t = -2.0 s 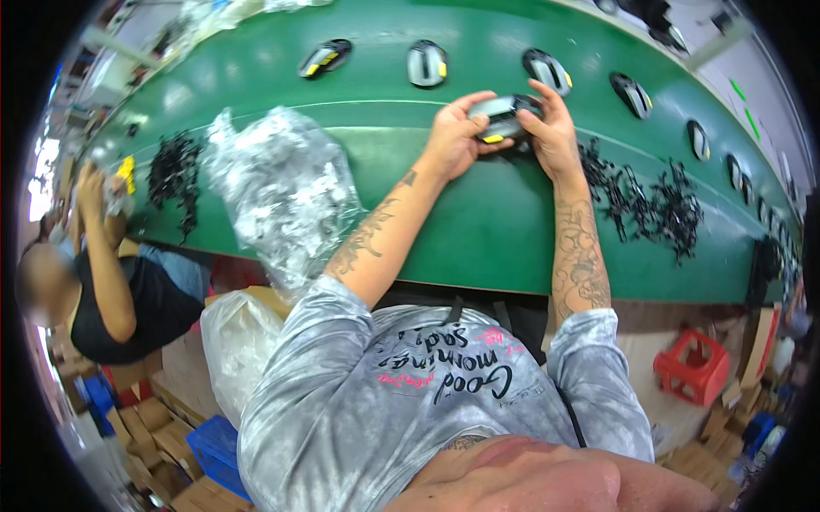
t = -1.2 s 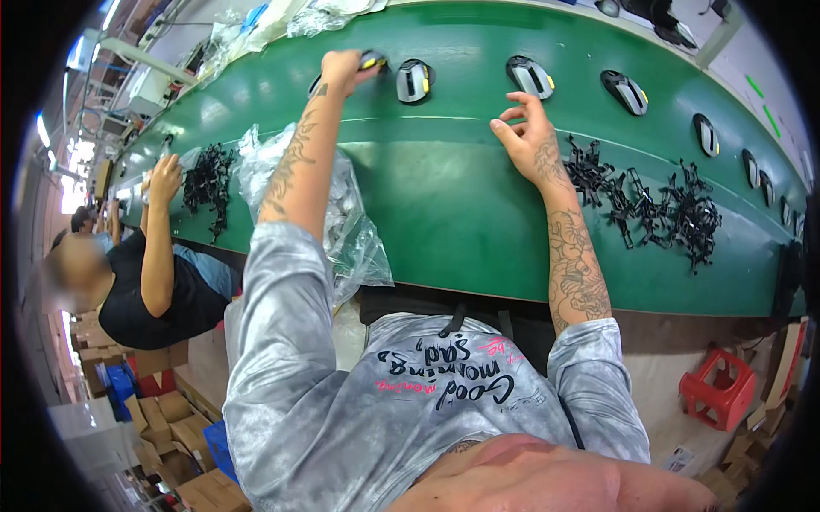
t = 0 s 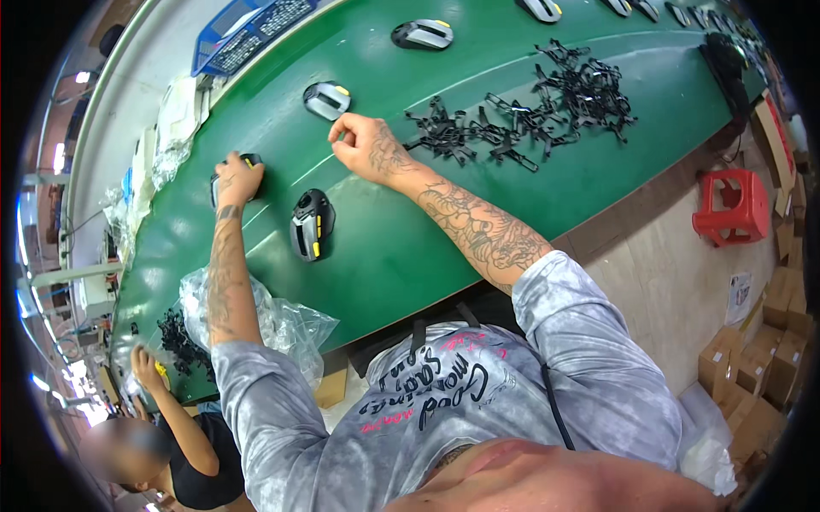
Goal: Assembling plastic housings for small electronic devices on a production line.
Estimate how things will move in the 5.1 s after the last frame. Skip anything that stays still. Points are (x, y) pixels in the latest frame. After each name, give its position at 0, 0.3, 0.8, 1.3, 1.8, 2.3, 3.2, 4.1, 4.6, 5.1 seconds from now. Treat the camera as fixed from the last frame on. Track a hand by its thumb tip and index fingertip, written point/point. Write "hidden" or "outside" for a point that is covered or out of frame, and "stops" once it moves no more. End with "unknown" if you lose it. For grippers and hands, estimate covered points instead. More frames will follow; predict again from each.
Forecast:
grey and black mouse shell: (246, 175) (294, 205) (294, 213) (294, 221) (295, 227) stops
grey and black mouse shell: (328, 100) (328, 100) (317, 100) (362, 167) (411, 240) (399, 230) (392, 229) (395, 223) (404, 228) (323, 187)
small black plastic insert: hidden hidden hidden hidden (526, 84) (488, 142) (408, 224) (421, 209) hidden hidden
left hand: (262, 160)/(234, 149) (296, 214)/(270, 185) (338, 94)/(299, 101) (353, 192)/(348, 141) (414, 268)/(404, 216) (389, 241)/(393, 212) (402, 240)/(400, 200) (397, 231)/(400, 204) (423, 251)/(399, 204) (347, 203)/(330, 154)
right hand: (340, 143)/(338, 139) (342, 137)/(340, 133) (410, 147)/(411, 141) (497, 116)/(511, 95) (518, 97)/(529, 87) (485, 148)/(486, 140) (415, 221)/(412, 208) (411, 224)/(423, 182) (420, 208)/(429, 175) (455, 182)/(449, 161)

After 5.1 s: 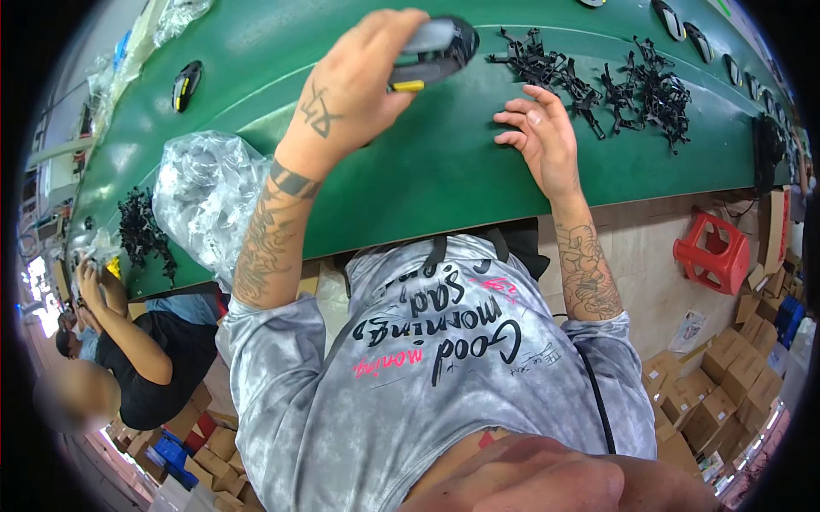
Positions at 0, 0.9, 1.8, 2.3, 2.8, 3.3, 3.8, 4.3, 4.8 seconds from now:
grey and black mouse shell: (432, 52) outside (249, 36) stops
grey and black mouse shell: outside outside (488, 135) (492, 128) (487, 122) (489, 114) (487, 110) (485, 112) (491, 120)
small black plastic insert: hidden hidden (585, 104) (614, 103) (506, 108) (503, 111) (504, 112) (506, 108) hidden
left hand: (415, 89)/(428, 26) (347, 3)/outside (467, 154)/(485, 86) (481, 155)/(480, 77) (489, 153)/(463, 82) (480, 142)/(479, 93) (483, 126)/(480, 97) (475, 122)/(479, 97) (489, 155)/(483, 95)
right hand: (528, 111)/(521, 90) (564, 135)/(572, 112) (584, 113)/(589, 89) (617, 107)/(614, 97) (514, 109)/(516, 106) (511, 108)/(517, 108) (503, 112)/(528, 95) (510, 116)/(523, 83) (503, 107)/(514, 89)

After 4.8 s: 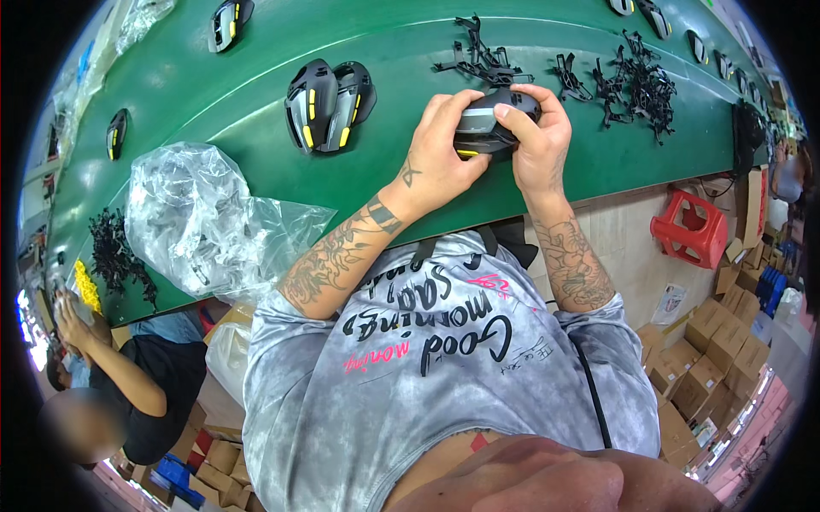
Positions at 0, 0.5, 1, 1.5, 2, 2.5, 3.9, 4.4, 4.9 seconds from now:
grey and black mouse shell: (311, 105) (311, 105) (313, 103) (480, 107) (492, 118) (491, 116) (323, 7) outside outside
grey and black mouse shell: (495, 123) (349, 62) (227, 41) stops
grey and black mouse shell: hidden hidden hidden hidden hidden hidden outside outside (500, 156)
small black plastic insert: hidden (515, 131) (515, 131) (515, 156) (505, 118) (501, 121) hidden hidden hidden
left hand: (484, 156)/(480, 94) outside/(319, 21) (320, 125)/(288, 124) (469, 133)/(473, 74) (473, 130)/(479, 90) (477, 120)/(478, 91) (336, 15)/(292, 12) outside (507, 172)/(514, 120)
right hand: (501, 107)/(510, 87) (562, 123)/(567, 119) (526, 151)/(528, 118) (514, 165)/(517, 147) (511, 116)/(512, 121) (500, 117)/(536, 83) (554, 119)/(562, 113) (541, 119)/(546, 119) (562, 103)/(562, 85)

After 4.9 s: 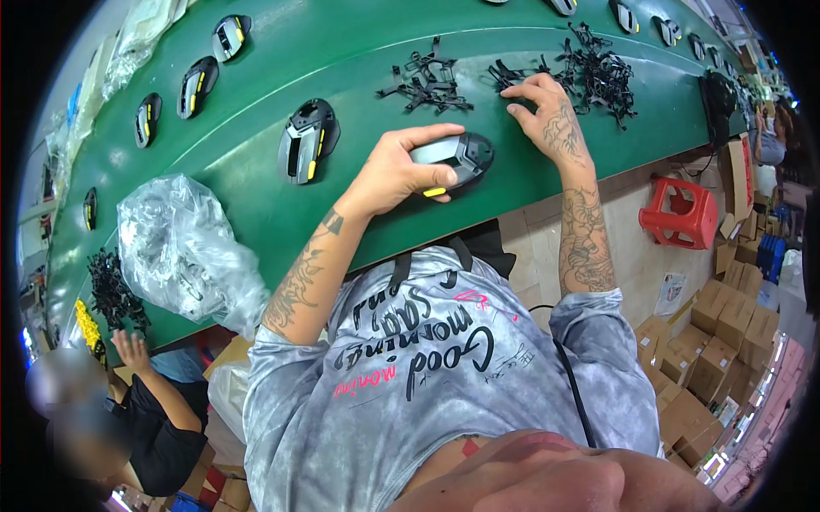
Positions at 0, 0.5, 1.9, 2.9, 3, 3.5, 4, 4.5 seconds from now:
grey and black mouse shell: (309, 141) (309, 141) (309, 141) (309, 141) (309, 141) (309, 141) (406, 147) (440, 138)
grey and black mouse shell: (452, 163) (446, 135) (439, 131) (450, 146) (451, 149) (250, 63) (201, 100) (201, 100)
small black plastic insert: (510, 79) (525, 122) (465, 125) hidden hidden hidden hidden hidden
small black plastic insert: hidden (501, 76) (501, 76) (501, 76) (501, 76) (501, 76) (501, 76) (523, 63)
left hand: (461, 177)/(465, 127) (440, 163)/(453, 107) (442, 141)/(446, 109) (454, 173)/(451, 116) (455, 175)/(453, 121) (289, 59)/(247, 63) (405, 188)/(385, 118) (425, 154)/(439, 112)
right hand: (516, 105)/(513, 87) (540, 122)/(528, 112) (451, 129)/(476, 99) (476, 121)/(490, 102) (480, 123)/(489, 102) (493, 118)/(498, 113) (507, 86)/(517, 74) (529, 76)/(535, 77)

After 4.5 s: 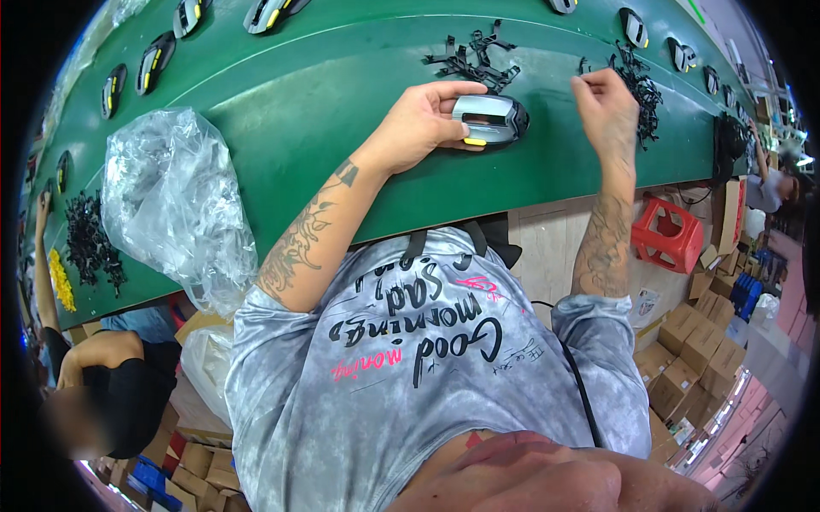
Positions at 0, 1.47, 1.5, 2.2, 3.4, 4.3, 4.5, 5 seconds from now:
grey and black mouse shell: (488, 120) (483, 118) (484, 118) (492, 123) (228, 13) stops
grey and black mouse shell: hidden hidden hidden outside (487, 129) (481, 118) (481, 113) (485, 120)
small black plastic insert: (583, 69) (503, 117) (503, 118) hidden hidden hidden hidden hidden
left hand: (467, 133)/(486, 94) (472, 122)/(482, 95) (472, 121)/(482, 96) (475, 150)/(478, 93) (456, 159)/(483, 86) (467, 134)/(483, 95) (463, 131)/(480, 90) (473, 123)/(482, 96)
right hand: (578, 81)/(581, 83) (494, 121)/(522, 83) (499, 122)/(523, 83) (513, 100)/(514, 85) (527, 128)/(530, 98) (507, 105)/(503, 110) (502, 111)/(516, 117) (486, 119)/(515, 89)

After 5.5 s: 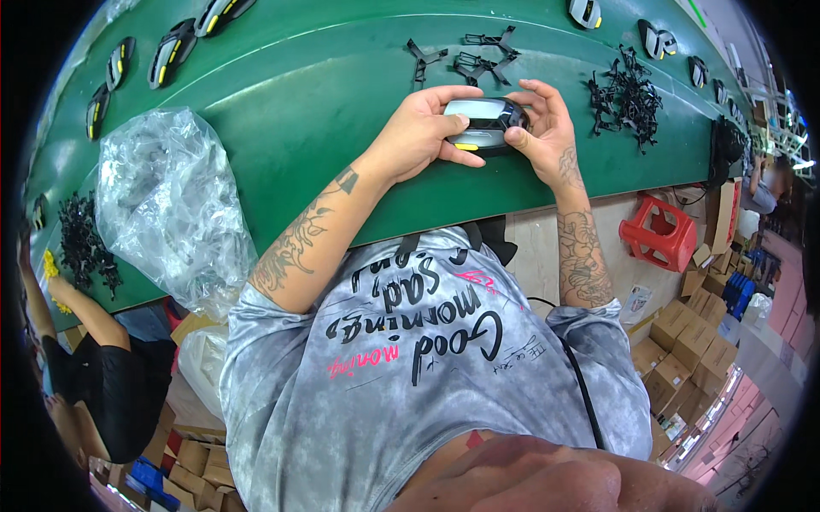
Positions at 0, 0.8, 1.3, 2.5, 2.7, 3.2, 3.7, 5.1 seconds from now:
grey and black mouse shell: (486, 124) (518, 147) (530, 142) outside stops
grey and black mouse shell: hidden hidden outside outside (387, 15) (436, 42) (478, 101) (482, 97)
small black plastic insert: hidden hidden hidden (471, 84) (461, 70) (531, 82) (594, 102) (501, 98)
left hand: (472, 122)/(483, 99) (481, 159)/(495, 104) (488, 150)/(473, 96) (366, 31)/(408, 7) (360, 82)/(379, 7) (389, 69)/(411, 8) (453, 103)/(467, 74) (464, 102)/(467, 75)
right hand: (502, 132)/(518, 83) (512, 105)/(507, 93) (521, 124)/(518, 93) (509, 109)/(510, 108) (464, 84)/(470, 65) (457, 74)/(465, 58) (600, 103)/(596, 92) (520, 92)/(549, 65)

